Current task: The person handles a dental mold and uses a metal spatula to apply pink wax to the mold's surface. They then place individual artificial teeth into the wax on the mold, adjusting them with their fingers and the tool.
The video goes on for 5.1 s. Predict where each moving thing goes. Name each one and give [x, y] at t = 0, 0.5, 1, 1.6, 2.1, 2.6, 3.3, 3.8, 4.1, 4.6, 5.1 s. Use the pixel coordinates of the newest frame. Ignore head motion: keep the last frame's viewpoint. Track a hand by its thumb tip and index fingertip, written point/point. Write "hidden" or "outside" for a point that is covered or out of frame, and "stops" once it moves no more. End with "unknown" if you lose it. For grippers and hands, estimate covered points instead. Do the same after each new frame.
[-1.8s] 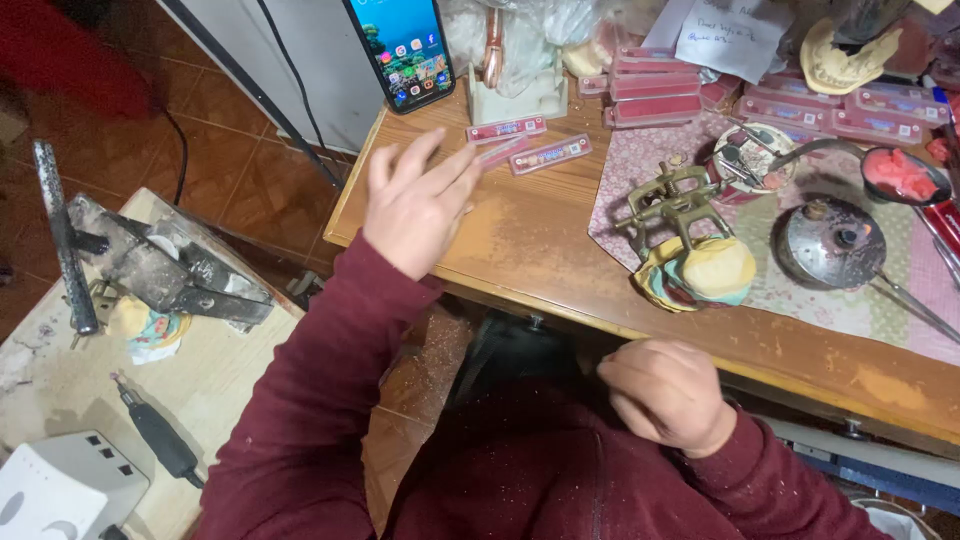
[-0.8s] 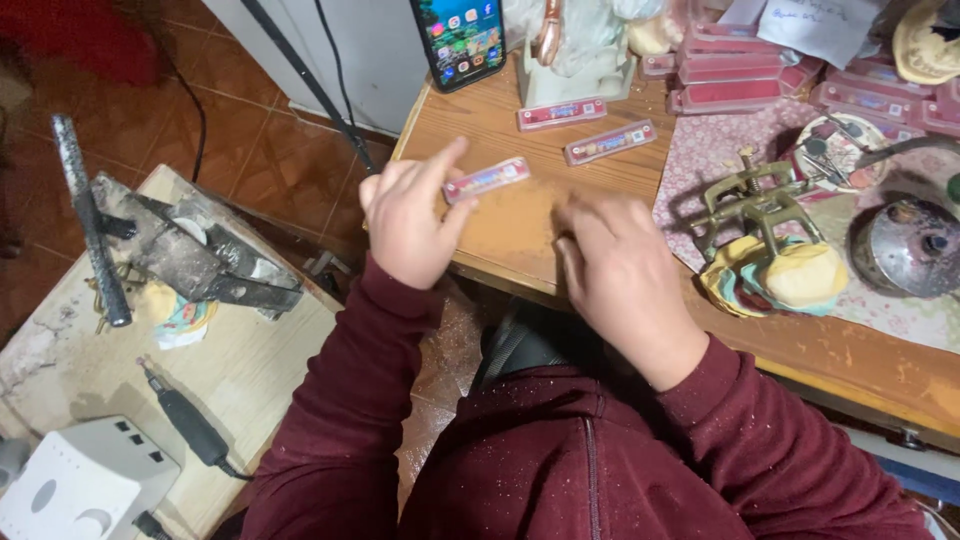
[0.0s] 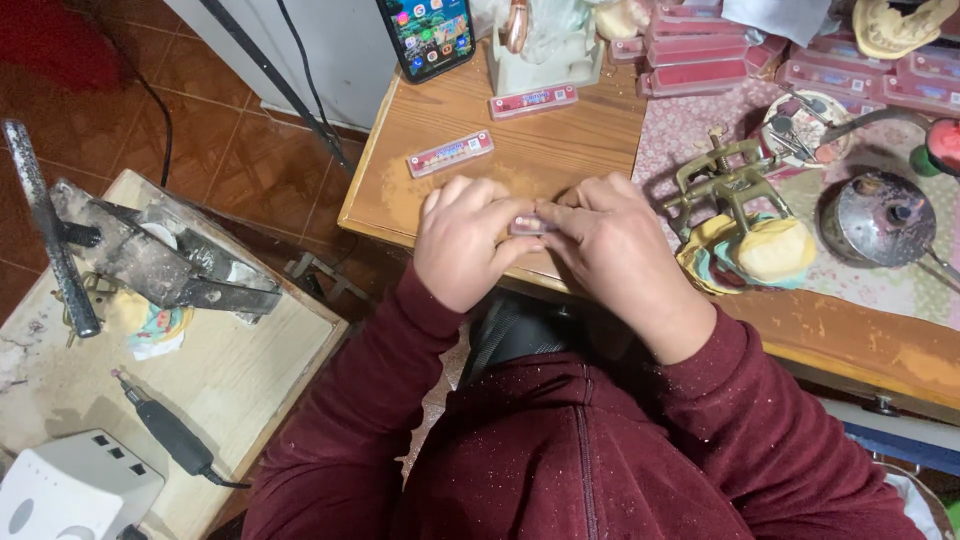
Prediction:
hinged pink case of artificial teeth: [533, 225] [538, 227] [532, 218] [521, 199] [533, 194] [536, 192] [568, 161] [532, 153] stops
small artificial tooth: hidden hidden hidden hidden hidden hidden hidden [534, 362] [520, 404] [437, 407] hidden
dark corded rotary handpiece: [168, 429] [168, 429] [168, 429] [168, 429] [168, 429] [168, 429] [168, 429] [168, 429] [168, 429] [168, 429] [165, 406]
left hand: [539, 244]/[528, 208] [532, 240]/[512, 220] [527, 241]/[531, 191] [514, 229]/[511, 180] [521, 217]/[526, 202] [522, 218]/[513, 203] [558, 181]/[546, 167] [540, 388]/[526, 375] [515, 423]/[511, 411] [384, 467]/[385, 457] [215, 400]/[223, 406]
right hand: [546, 241]/[543, 209] [545, 242]/[541, 211] [556, 205]/[554, 184] [578, 247]/[557, 205] [569, 240]/[556, 206] [565, 240]/[562, 204] [557, 246]/[582, 184] [545, 363]/[532, 371] [531, 393]/[523, 400] [441, 383]/[449, 399] [367, 406]/[336, 389]

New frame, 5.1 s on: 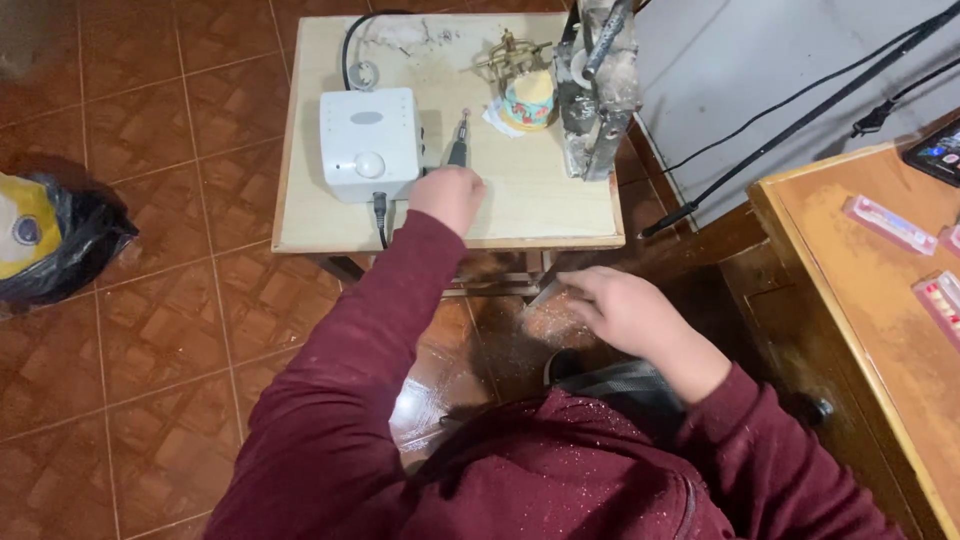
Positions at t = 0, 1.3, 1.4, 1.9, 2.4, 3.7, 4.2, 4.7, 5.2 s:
small artificial tooth: hidden hidden [555, 239] [624, 304] [624, 303] [612, 294] stops
dark corded rotary handpiece: [458, 154] [649, 277] [637, 278] [644, 318] [637, 314] [631, 309] [628, 306] stops
left hand: [481, 186]/[474, 194] [511, 211]/[508, 210] [550, 237]/[552, 239] [616, 305]/[623, 293] [620, 308]/[617, 296] [608, 300]/[603, 290] stops
right hand: [578, 307]/[568, 273] [645, 261]/[630, 250] [621, 280]/[619, 252] [597, 318]/[621, 316] [604, 312]/[609, 316] [596, 304]/[627, 316] [594, 303]/[624, 311] [602, 301]/[594, 303] [601, 301]/[616, 315]

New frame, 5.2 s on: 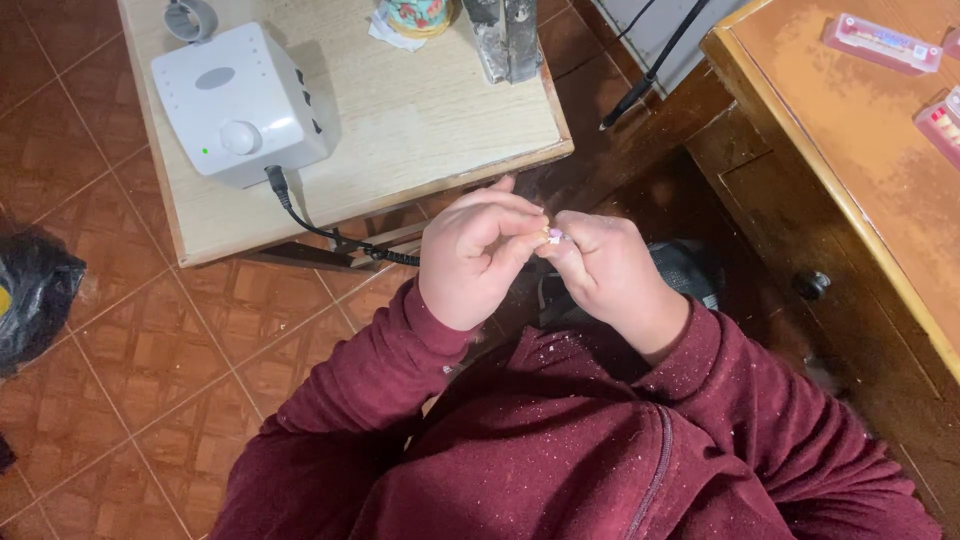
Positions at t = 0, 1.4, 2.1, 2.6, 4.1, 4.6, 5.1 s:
dark corded rotary handpiece: [562, 239] [569, 241] [570, 241] [575, 240] [579, 243] [577, 248] [630, 227]
right hand: [540, 239]/[562, 249] [533, 249]/[566, 251] [536, 247]/[571, 251] [537, 245]/[553, 250] [535, 255]/[573, 244] [534, 261]/[573, 251] [567, 236]/[564, 235]

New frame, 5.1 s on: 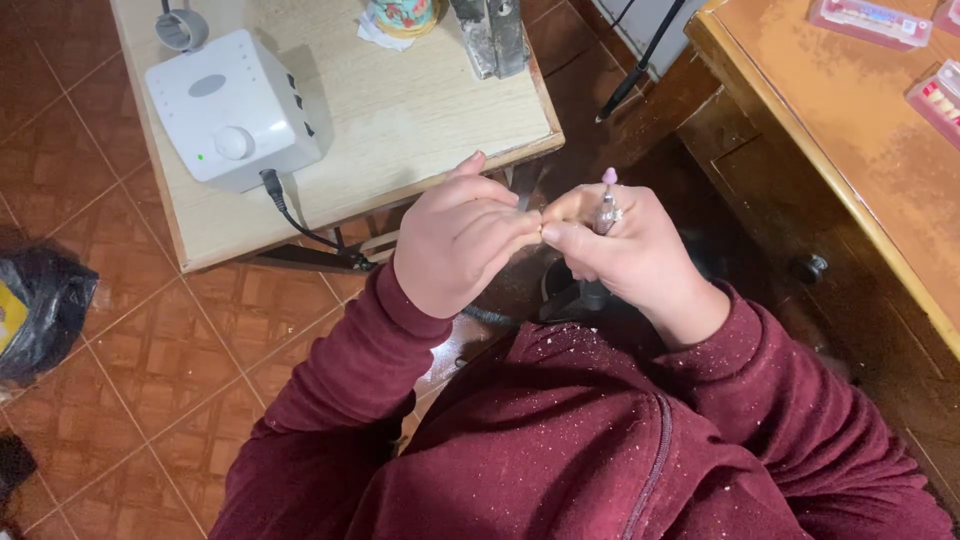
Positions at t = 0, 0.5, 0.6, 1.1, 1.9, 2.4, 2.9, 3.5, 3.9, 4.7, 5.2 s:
dark corded rotary handpiece: [606, 218] [601, 220] [598, 221] [636, 187] [577, 166] [322, 128] [323, 114] [323, 114] [323, 114] [323, 114] hidden
left hand: [533, 236]/[532, 216] [539, 246]/[537, 225] [537, 248]/[537, 225] [342, 143]/[342, 144] [564, 295]/[567, 286] [362, 168]/[358, 165] [517, 167]/[505, 170] [910, 164]/[931, 148] outside outside outside
right hand: [550, 231]/[547, 230] [546, 242]/[545, 246] [545, 241]/[541, 246] [595, 199]/[624, 178] [532, 165]/[563, 140] [568, 264]/[591, 212] outside outside outside outside outside

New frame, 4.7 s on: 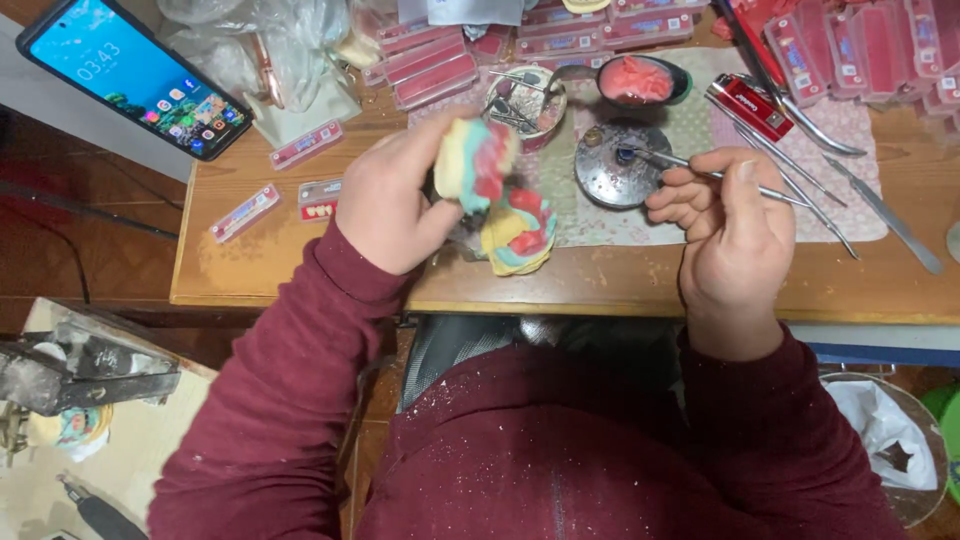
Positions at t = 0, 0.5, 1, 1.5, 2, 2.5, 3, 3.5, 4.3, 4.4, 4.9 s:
metal wax spatula: [710, 174] [713, 167] [737, 109] [709, 107] [709, 105] [715, 103] [745, 137] [724, 125] [729, 109] [732, 120] [708, 128]
dental mold on brass articulator: [490, 202] [465, 209] [453, 203] [456, 206] [457, 208] [459, 208] [460, 211] stops
left hand: [458, 189]/[470, 112] [458, 189]/[416, 109] [438, 175]/[397, 110] [438, 183]/[402, 116] [446, 189]/[405, 117] [451, 194]/[407, 120] [452, 200]/[407, 125] stops
right hand: [754, 161]/[707, 170] [755, 154]/[700, 156] [790, 100]/[753, 108] [750, 99]/[712, 108] [751, 98]/[712, 104] [765, 99]/[722, 104] [810, 135]/[765, 148] [759, 126]/[731, 133] [762, 113]/[731, 110] [775, 126]/[744, 121] [736, 134]/[716, 137]

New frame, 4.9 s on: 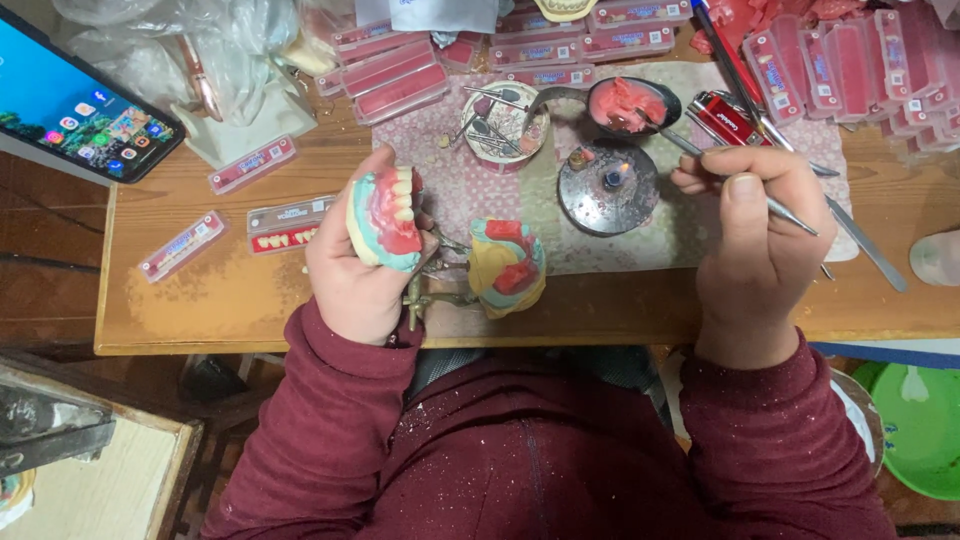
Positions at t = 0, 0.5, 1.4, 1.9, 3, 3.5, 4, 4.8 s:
metal wax spatula: [720, 170] [721, 152] [733, 147] [735, 153] [741, 160] [722, 152] [716, 180] [616, 257]
dental mold on brass articulator: [441, 247] [440, 246] [441, 246] [440, 247] [441, 247] [442, 247] [429, 233] [427, 234]
left hand: [432, 239]/[383, 159] [430, 237]/[382, 158] [432, 237]/[384, 158] [435, 239]/[384, 160] [435, 238]/[384, 160] [433, 237]/[385, 159] [412, 214]/[369, 151] [402, 206]/[370, 158]
right hand: [744, 172]/[719, 172] [757, 146]/[719, 148] [785, 149]/[743, 140] [780, 157]/[740, 147] [787, 165]/[748, 162] [788, 148]/[731, 146] [772, 169]/[727, 175] [679, 251]/[630, 254]

